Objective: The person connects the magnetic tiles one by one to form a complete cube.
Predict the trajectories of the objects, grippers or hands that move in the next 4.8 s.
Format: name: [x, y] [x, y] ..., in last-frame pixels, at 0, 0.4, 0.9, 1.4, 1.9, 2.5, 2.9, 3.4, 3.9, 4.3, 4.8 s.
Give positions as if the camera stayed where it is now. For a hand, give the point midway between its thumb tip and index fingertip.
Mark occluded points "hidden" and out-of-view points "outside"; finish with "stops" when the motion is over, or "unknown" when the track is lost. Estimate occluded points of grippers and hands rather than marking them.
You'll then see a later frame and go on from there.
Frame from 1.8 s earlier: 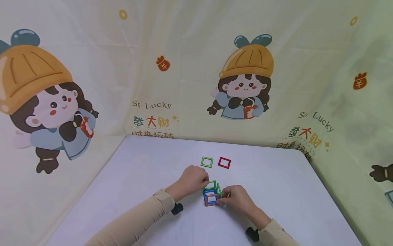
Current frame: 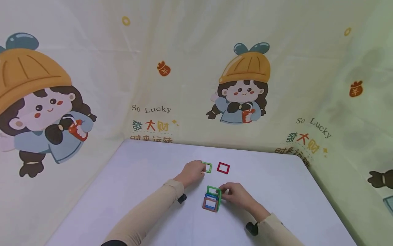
green square magnetic tile: [214, 193] [221, 192] [222, 195] [223, 195] [223, 196] [222, 197] stops
light green and dark red square magnetic tile: [207, 167] [207, 167] [205, 169] [204, 169] [207, 168] [213, 175] [216, 181] [217, 186] [215, 189] stops
left hand: [203, 175] [200, 173] [202, 174] [201, 174] [204, 167] [212, 174] [213, 179] [214, 184] [213, 186] [214, 188] [211, 190]
right hand: [218, 197] [222, 204] [220, 209] stops

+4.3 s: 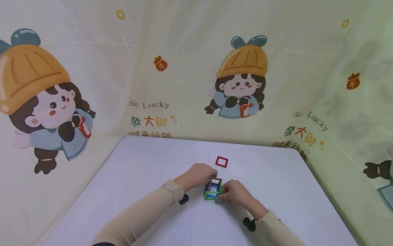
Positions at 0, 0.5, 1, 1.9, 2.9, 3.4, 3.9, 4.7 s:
red square magnetic tile: [222, 162] [222, 162] [222, 162] [221, 162] [221, 163] [222, 162] [222, 166] [218, 173]
left hand: [214, 181] [211, 183] [210, 192] stops
right hand: [218, 202] [218, 201] [218, 201] [223, 166] [223, 166] [224, 165] [223, 169] [220, 178]

